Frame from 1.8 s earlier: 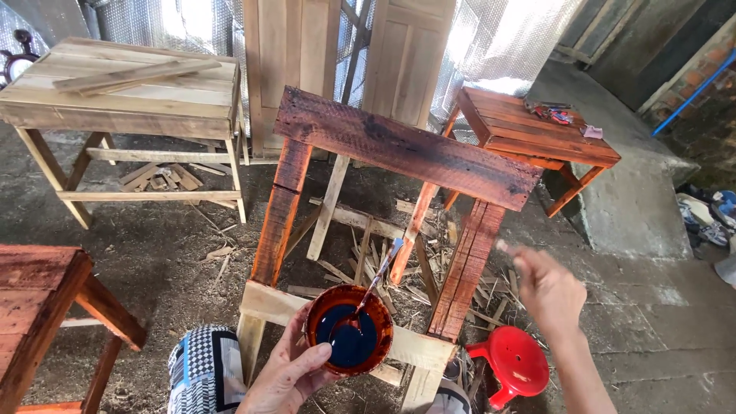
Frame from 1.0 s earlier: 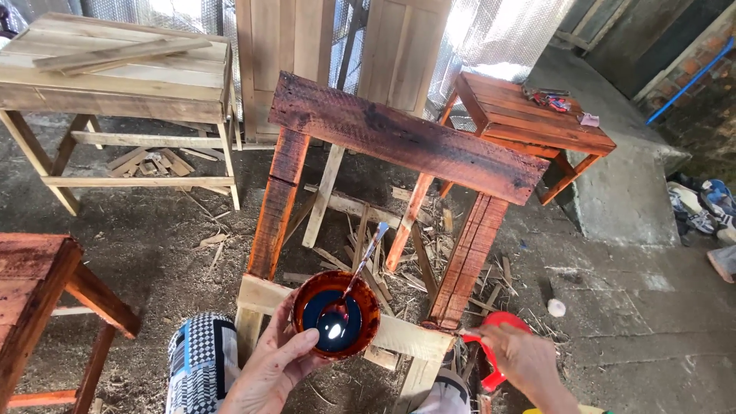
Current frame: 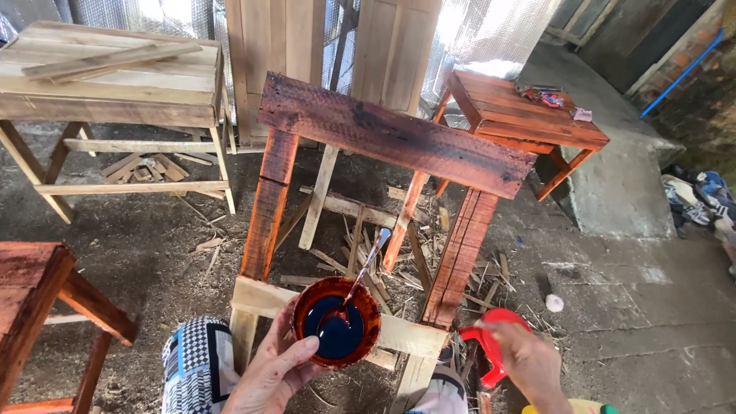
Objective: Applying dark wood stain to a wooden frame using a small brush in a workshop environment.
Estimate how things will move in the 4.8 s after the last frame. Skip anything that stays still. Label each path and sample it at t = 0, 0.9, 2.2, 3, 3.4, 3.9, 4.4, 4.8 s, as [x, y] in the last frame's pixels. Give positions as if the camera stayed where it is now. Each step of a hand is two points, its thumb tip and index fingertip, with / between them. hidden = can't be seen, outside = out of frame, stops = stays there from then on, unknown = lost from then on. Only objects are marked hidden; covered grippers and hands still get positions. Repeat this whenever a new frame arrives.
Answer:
red stain bowl with spoon: [337, 323] [331, 318] [321, 317] [317, 316] [323, 313] [317, 315] [316, 317] [309, 311]
small stain brush: [466, 325] [509, 240] [521, 202] [514, 245] [498, 260] [495, 257] [508, 212] [477, 289]
left hand: [318, 334]/[301, 298] [312, 333]/[295, 297] [298, 329]/[283, 296] [298, 329]/[282, 293] [303, 326]/[291, 290] [295, 329]/[283, 293] [295, 331]/[283, 293] [288, 328]/[273, 292]
right hand: [496, 332]/[487, 324] [523, 258]/[515, 254] [553, 209]/[551, 213] [529, 253]/[536, 267] [520, 277]/[529, 291] [506, 272]/[505, 285] [519, 222]/[530, 242] [496, 292]/[504, 307]

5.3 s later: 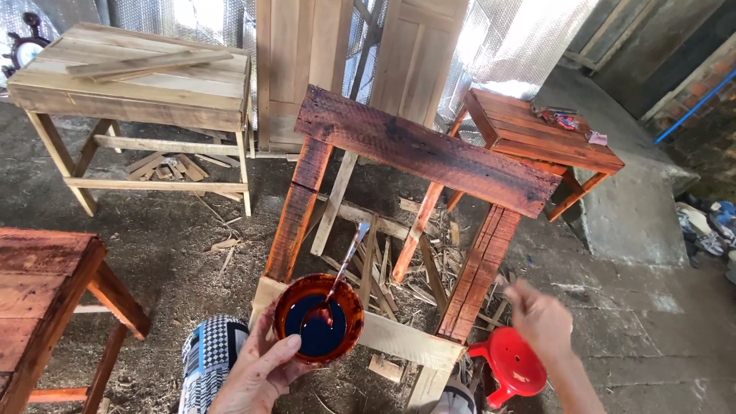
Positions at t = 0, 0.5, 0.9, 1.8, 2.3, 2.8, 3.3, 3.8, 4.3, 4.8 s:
red stain bowl with spoon: [319, 320] [320, 320] [317, 318] [328, 324] [343, 324] [340, 322] [349, 326] [351, 325] stops
small stain brush: [497, 279] [514, 235] [465, 345] [486, 348] [461, 341] [484, 352] [479, 345] [500, 306] [491, 317] [497, 307]
left hand: [300, 334]/[286, 297] [301, 336]/[286, 297] [299, 333]/[285, 296] [310, 341]/[295, 302] [324, 338]/[308, 300] [323, 337]/[307, 300] [331, 341]/[314, 302] [333, 339]/[317, 300] stops
right hand: [510, 290]/[510, 294] [526, 254]/[536, 275] [491, 346]/[506, 365] [515, 355]/[521, 365] [485, 347]/[490, 351] [504, 356]/[513, 368] [507, 335]/[511, 355] [515, 312]/[523, 335] [508, 316]/[503, 326] [515, 319]/[519, 343]

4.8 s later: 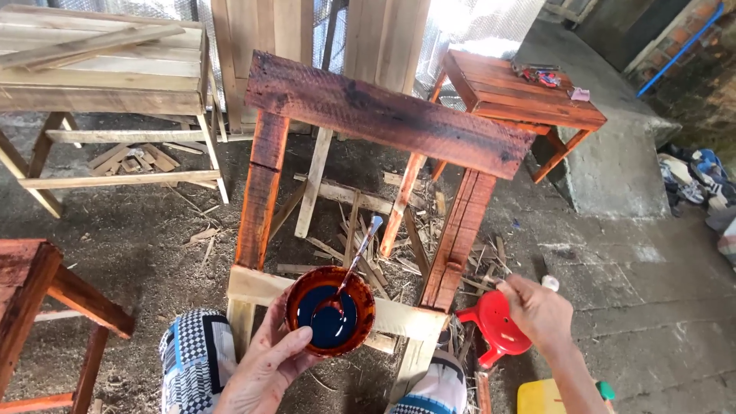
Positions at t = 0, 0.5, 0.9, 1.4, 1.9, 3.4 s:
small stain brush: [480, 276] [467, 299] [475, 285] [469, 296] [473, 267] [475, 250]
right hand: [497, 287]/[503, 309] [493, 300]/[489, 307] [493, 292]/[498, 306] [491, 286]/[497, 310] [493, 263]/[501, 275] [498, 254]/[493, 270]

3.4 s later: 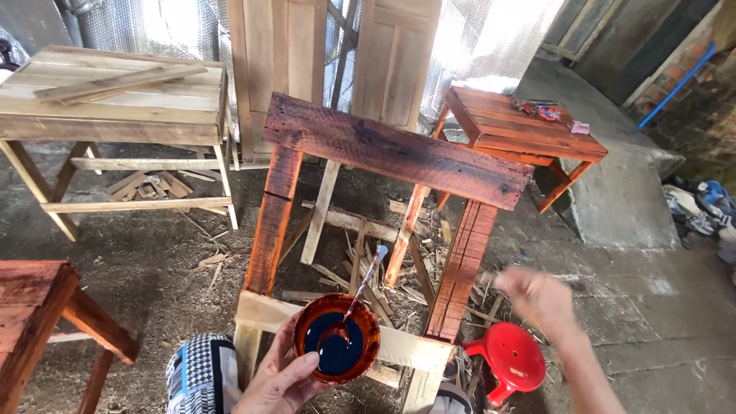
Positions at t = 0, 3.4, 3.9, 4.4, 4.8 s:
red stain bowl with spoon: [337, 338] outside stops
small stain brush: [481, 277] [465, 315] [542, 324] [530, 330] [512, 334]
left hand: [317, 350]/[305, 314] outside outside/[413, 372] [429, 396]/[429, 379] outside/[405, 377]
right hand: [503, 281]/[499, 298] [466, 341]/[448, 352] [524, 313]/[502, 319] [514, 315]/[501, 323] [502, 317]/[494, 327]

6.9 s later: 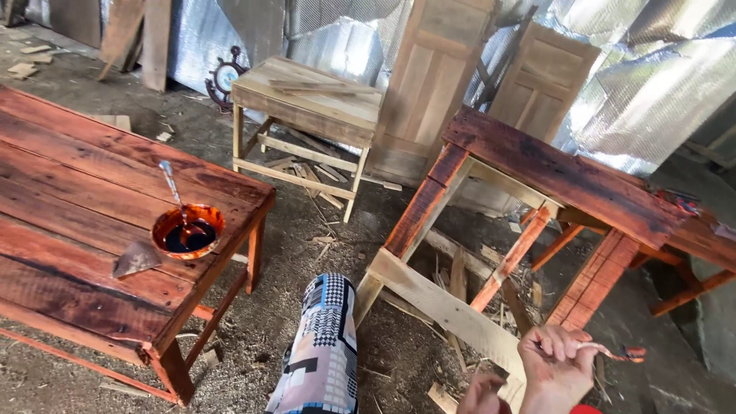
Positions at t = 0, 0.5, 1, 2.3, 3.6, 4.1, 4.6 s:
small stain brush: [607, 352] [655, 359] [700, 380] [559, 336] [629, 274] [629, 271] [638, 260]
partly stained wooden table frame: [506, 244] [506, 244] [506, 244] [510, 240] [510, 231] [515, 231] [509, 226]
right hand: [595, 341]/[585, 341] [639, 346]/[627, 343] [689, 362]/[666, 360] [537, 354]/[529, 350] [640, 299]/[633, 295] [656, 298]/[651, 295] [658, 286]/[658, 290]

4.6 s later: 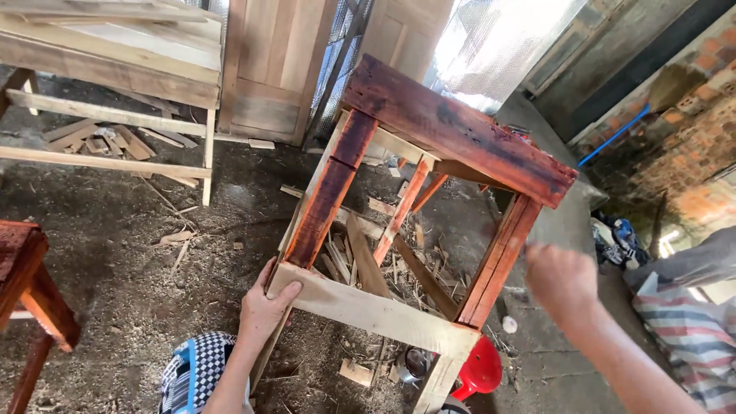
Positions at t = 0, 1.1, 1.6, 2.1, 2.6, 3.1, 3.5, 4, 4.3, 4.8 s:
small stain brush: [523, 245] [521, 219] [520, 222] [518, 224] [505, 249] [498, 283] [481, 292] [520, 218] [476, 295] [493, 264]
partly stained wooden table frame: [408, 228] [375, 222] [374, 222] [373, 223] [376, 225] [376, 228] [376, 228] [378, 227] stops
left hand: [299, 285]/[274, 260] [267, 274]/[253, 269] unknown
right hand: [541, 271]/[539, 272] [544, 243]/[552, 247] [540, 246]/[550, 251] [537, 247]/[547, 253] [547, 279]/[533, 273] [521, 292]/[527, 314] [495, 300]/[528, 315] [561, 238]/[549, 247] [505, 305]/[500, 285] [519, 286]/[515, 293]

